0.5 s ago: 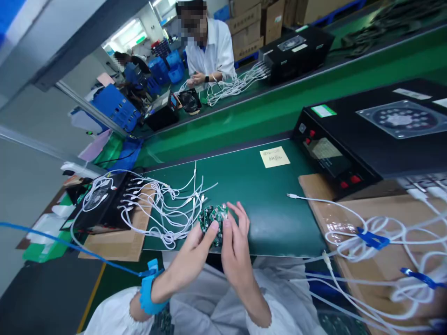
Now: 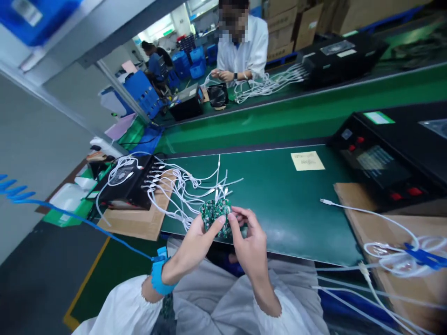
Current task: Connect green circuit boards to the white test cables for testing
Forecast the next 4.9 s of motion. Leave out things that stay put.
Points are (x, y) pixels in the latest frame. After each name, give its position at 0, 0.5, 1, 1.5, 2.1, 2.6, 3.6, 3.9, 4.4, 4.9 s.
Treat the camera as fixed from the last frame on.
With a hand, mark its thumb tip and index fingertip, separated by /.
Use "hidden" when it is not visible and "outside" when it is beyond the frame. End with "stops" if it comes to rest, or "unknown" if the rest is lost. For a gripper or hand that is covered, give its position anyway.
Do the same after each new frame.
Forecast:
stack of green circuit boards: (216, 216) (202, 221) (195, 220) (203, 220) (208, 218) (206, 211) (209, 215) (208, 215) (213, 218) (214, 219)
left hand: (225, 214)/(227, 204) (202, 217)/(210, 214) (189, 209)/(199, 215) (199, 209)/(207, 209) (203, 207)/(211, 201) (200, 203)/(209, 196) (210, 211)/(215, 199) (209, 214)/(212, 200) (208, 216)/(218, 208) (219, 227)/(220, 206)
right hand: (231, 214)/(231, 208) (210, 217)/(210, 217) (203, 213)/(204, 211) (214, 214)/(211, 209) (214, 212)/(211, 208) (218, 209)/(216, 207) (220, 210)/(219, 204) stops

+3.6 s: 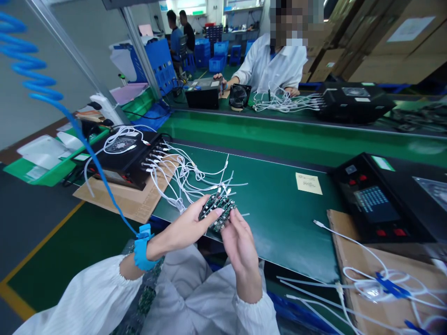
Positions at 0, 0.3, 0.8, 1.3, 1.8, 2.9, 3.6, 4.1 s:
stack of green circuit boards: (217, 210) (217, 210) (220, 215) (221, 215) (209, 228) (183, 164) (187, 167) (213, 174)
left hand: (224, 207)/(225, 197) (221, 210)/(222, 196) (219, 211)/(226, 206) (228, 225)/(229, 205) (206, 236)/(211, 218) (182, 151)/(181, 153) (193, 154)/(190, 156) (225, 168)/(221, 166)
right hand: (230, 208)/(228, 203) (228, 209)/(225, 203) (228, 209)/(225, 203) (230, 209)/(227, 203) (214, 233)/(215, 208) (231, 179)/(224, 175) (230, 176)/(228, 176) (228, 180)/(226, 180)

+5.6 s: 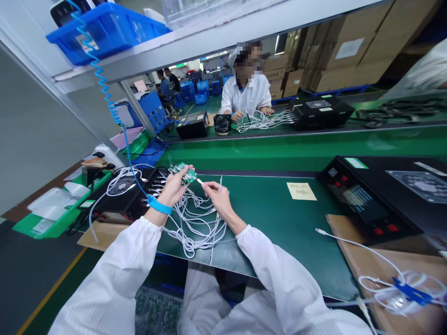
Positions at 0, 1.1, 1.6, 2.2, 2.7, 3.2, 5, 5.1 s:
stack of green circuit boards: (180, 172) (179, 171) (179, 176) (183, 170) (179, 175) (178, 177) (211, 179) (210, 178)
small green circuit board: (190, 176) (191, 175) (190, 177) (194, 173) (192, 174) (191, 175) (217, 178) (216, 176)
white test cable: (200, 182) (200, 185) (200, 188) (204, 187) (204, 187) (201, 189) hidden (217, 187)
left hand: (189, 166)/(190, 165) (194, 168)/(188, 167) (193, 172)/(190, 171) (195, 173)/(189, 168) (192, 171)/(187, 174) (193, 171)/(187, 174) (213, 179)/(216, 176) (212, 180)/(215, 176)

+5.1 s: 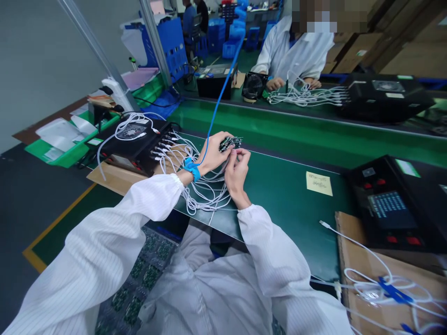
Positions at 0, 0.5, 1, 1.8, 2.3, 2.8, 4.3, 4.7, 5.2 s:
stack of green circuit boards: (229, 143) (224, 143) (223, 149) (226, 153) (225, 153) (206, 135) (219, 172) (209, 153) (206, 149)
small green circuit board: (237, 143) (234, 142) (231, 145) (233, 146) (232, 146) (223, 136) (230, 148) stops
white test cable: (234, 155) (232, 151) (231, 153) (233, 155) (232, 156) (228, 148) (232, 158) stops
left hand: (231, 146)/(235, 143) (227, 145)/(232, 142) (226, 150)/(231, 145) (224, 156)/(232, 148) (224, 154)/(231, 149) (219, 134)/(214, 135) (214, 179)/(217, 175) (213, 162)/(212, 160) (215, 159)/(214, 152)
right hand: (234, 150)/(234, 153) (235, 149)/(235, 143) (236, 148)/(233, 147) (238, 148)/(233, 148) (236, 147)/(231, 149) (228, 150)/(227, 149) (239, 150)/(237, 156) (212, 159)/(211, 165) (214, 156)/(213, 159)

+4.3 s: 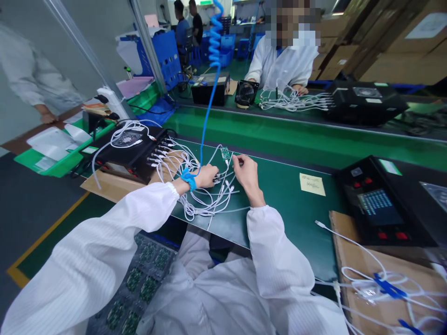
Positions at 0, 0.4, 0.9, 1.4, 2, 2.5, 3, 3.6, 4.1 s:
stack of green circuit boards: (216, 177) (206, 158) (203, 154) (196, 147) (197, 145) (195, 145) (194, 143) (195, 143) (200, 144)
left hand: (211, 184)/(214, 180) (210, 167)/(209, 166) (212, 164)/(210, 157) (207, 145)/(204, 145) (212, 140)/(204, 142) (211, 139)/(203, 142) (210, 140)/(201, 142) (214, 146)/(201, 144) (217, 145)/(206, 146)
right hand: (234, 155)/(233, 160) (208, 164)/(208, 170) (211, 161)/(209, 164) (213, 161)/(214, 164) (208, 164)/(207, 167) (209, 164)/(207, 167) (210, 163)/(207, 167) (211, 163)/(208, 168) (215, 162)/(212, 167)

